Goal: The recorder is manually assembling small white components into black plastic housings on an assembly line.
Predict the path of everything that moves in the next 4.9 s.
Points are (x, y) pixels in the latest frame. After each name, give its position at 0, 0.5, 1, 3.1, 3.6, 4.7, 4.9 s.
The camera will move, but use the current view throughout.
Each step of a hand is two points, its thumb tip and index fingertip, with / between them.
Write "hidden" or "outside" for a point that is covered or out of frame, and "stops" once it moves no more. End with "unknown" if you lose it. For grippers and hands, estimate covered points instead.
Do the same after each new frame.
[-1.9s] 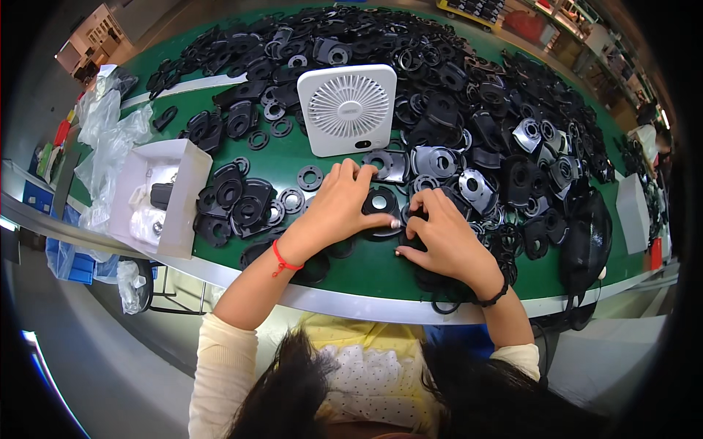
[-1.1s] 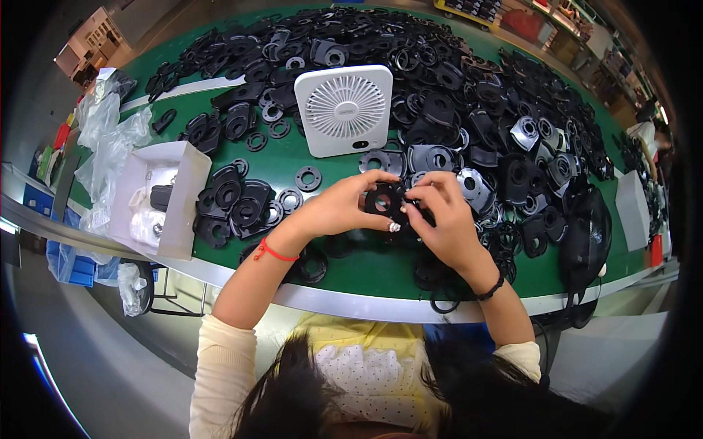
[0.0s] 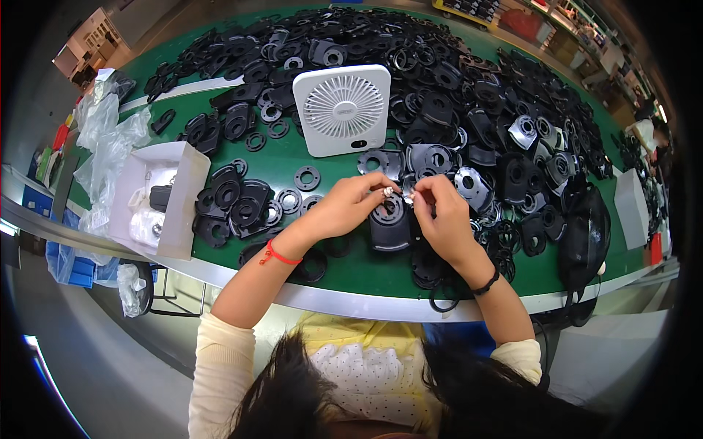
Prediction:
black plastic housing: (389, 223) (398, 207) (400, 202) (394, 201) (399, 194) (400, 215) (401, 219)
flat black ring disc: (388, 207) (390, 190) (401, 191) hidden hidden hidden hidden
left hand: (385, 193)/(394, 193) (387, 197)/(388, 171) (381, 187)/(396, 173) (398, 197)/(406, 174) (396, 194)/(392, 172) (388, 192)/(387, 189) (391, 196)/(389, 194)
right hand: (416, 198)/(419, 189) (414, 197)/(417, 158) (401, 210)/(412, 175) (407, 197)/(400, 218) (410, 199)/(408, 216) (408, 199)/(406, 192) (408, 202)/(408, 200)

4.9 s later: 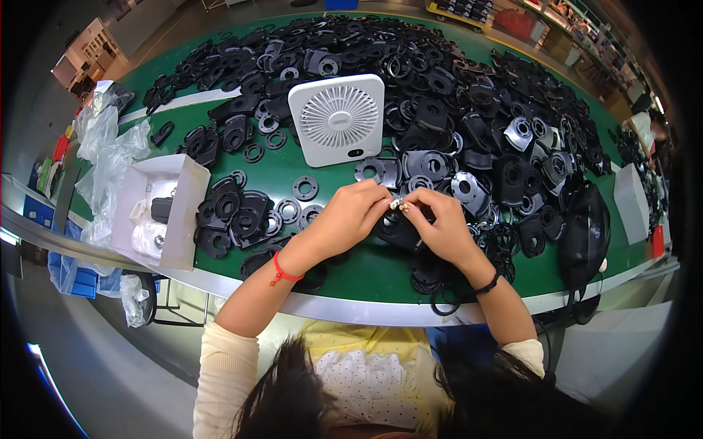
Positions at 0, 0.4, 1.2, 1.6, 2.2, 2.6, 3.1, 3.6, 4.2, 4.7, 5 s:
black plastic housing: (399, 225) (451, 134) hidden hidden hidden hidden hidden hidden hidden hidden hidden
black plastic housing: (377, 171) (384, 173) (376, 179) (373, 193) (375, 206) (369, 199) (382, 215) (384, 230) (389, 229) (395, 221) (392, 222)
flat black ring disc: hidden (409, 212) (407, 213) (396, 210) (374, 196) (365, 184) (390, 201) (389, 206) hidden hidden hidden
thin black ring: hidden (405, 240) (405, 240) (405, 240) (405, 240) (390, 239) (393, 206) hidden hidden hidden hidden
left hand: (387, 203)/(386, 201) (371, 183)/(374, 169) (367, 197)/(360, 183) (368, 177)/(364, 172) (372, 197)/(381, 171) (368, 184)/(365, 159) (378, 184)/(393, 185) (394, 215)/(401, 194) (390, 211)/(399, 183) (389, 208)/(399, 179) (389, 204)/(398, 179)
right hand: (405, 208)/(405, 206) (464, 156)/(450, 159) (405, 238)/(421, 228) (410, 211)/(414, 205) (391, 232)/(410, 227) (390, 258)/(396, 248) (393, 226)/(400, 218) (408, 207)/(406, 192) (407, 208)/(405, 198) (410, 207)/(412, 198) (411, 204)/(407, 194)

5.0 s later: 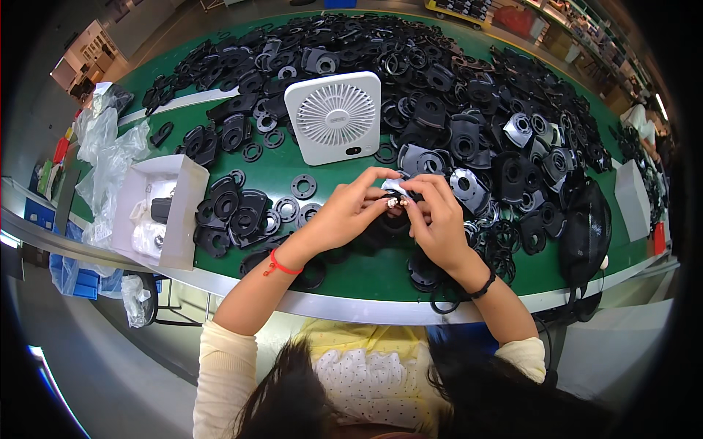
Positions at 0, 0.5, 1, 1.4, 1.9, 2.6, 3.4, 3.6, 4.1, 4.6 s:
black plastic housing: (390, 219) (391, 220) (392, 177) (392, 194) (396, 198) (397, 219) hidden hidden hidden hidden
black plastic housing: hidden hidden hidden hidden hidden hidden (428, 216) (428, 216) (419, 214) (413, 218)
flat black ring disc: hidden hidden hidden hidden hidden hidden (390, 202) (389, 206) (398, 200) (407, 205)
left hand: (388, 202)/(397, 177) (389, 198)/(388, 199) (385, 180)/(379, 168) (385, 199)/(393, 172) (387, 200)/(388, 175) (384, 195)/(384, 192) (386, 212)/(393, 176) (382, 224)/(396, 189) (389, 209)/(395, 174) (397, 219)/(403, 196)
right hand: (410, 202)/(406, 192) (408, 202)/(406, 203) (418, 190)/(418, 186) (401, 202)/(407, 198) (406, 199)/(410, 205) (406, 201)/(403, 195) (485, 145)/(491, 133) (427, 185)/(429, 164) (411, 206)/(417, 196) (410, 202)/(421, 192)

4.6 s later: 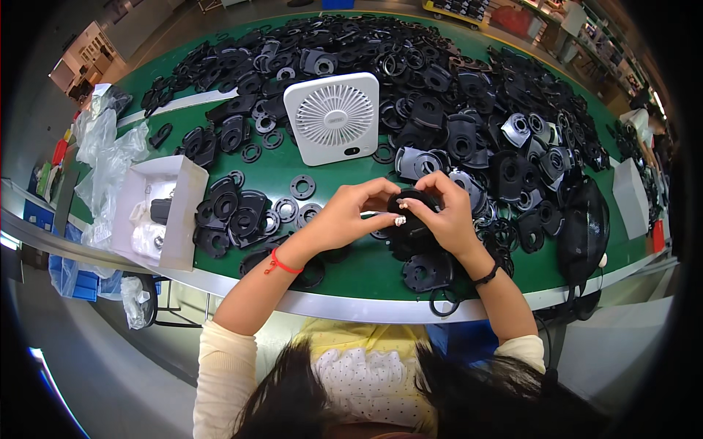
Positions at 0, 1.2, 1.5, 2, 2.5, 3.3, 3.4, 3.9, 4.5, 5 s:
black plastic housing: (411, 217) (381, 211) (387, 220) (388, 233) (393, 226) (384, 185) (394, 166) (400, 193) (400, 190) (401, 185)
thin black ring: hidden (406, 178) (402, 204) (396, 217) (399, 215) hidden hidden hidden hidden hidden
left hand: (395, 218)/(400, 196) (373, 181)/(382, 183) (379, 185)/(396, 189) (390, 231)/(396, 193) (390, 206)/(395, 202) (384, 185)/(380, 176) (379, 181)/(379, 175) (388, 191)/(381, 188) (386, 189)/(380, 186) (373, 178)/(377, 183)
right hand: (408, 201)/(418, 191) (420, 183)/(414, 174) (415, 189)/(403, 186) (401, 207)/(401, 199) (407, 199)/(409, 201) (413, 190)/(407, 191) (411, 193)/(410, 185) (407, 192)/(401, 210) (407, 193)/(401, 209) (397, 207)/(390, 207)

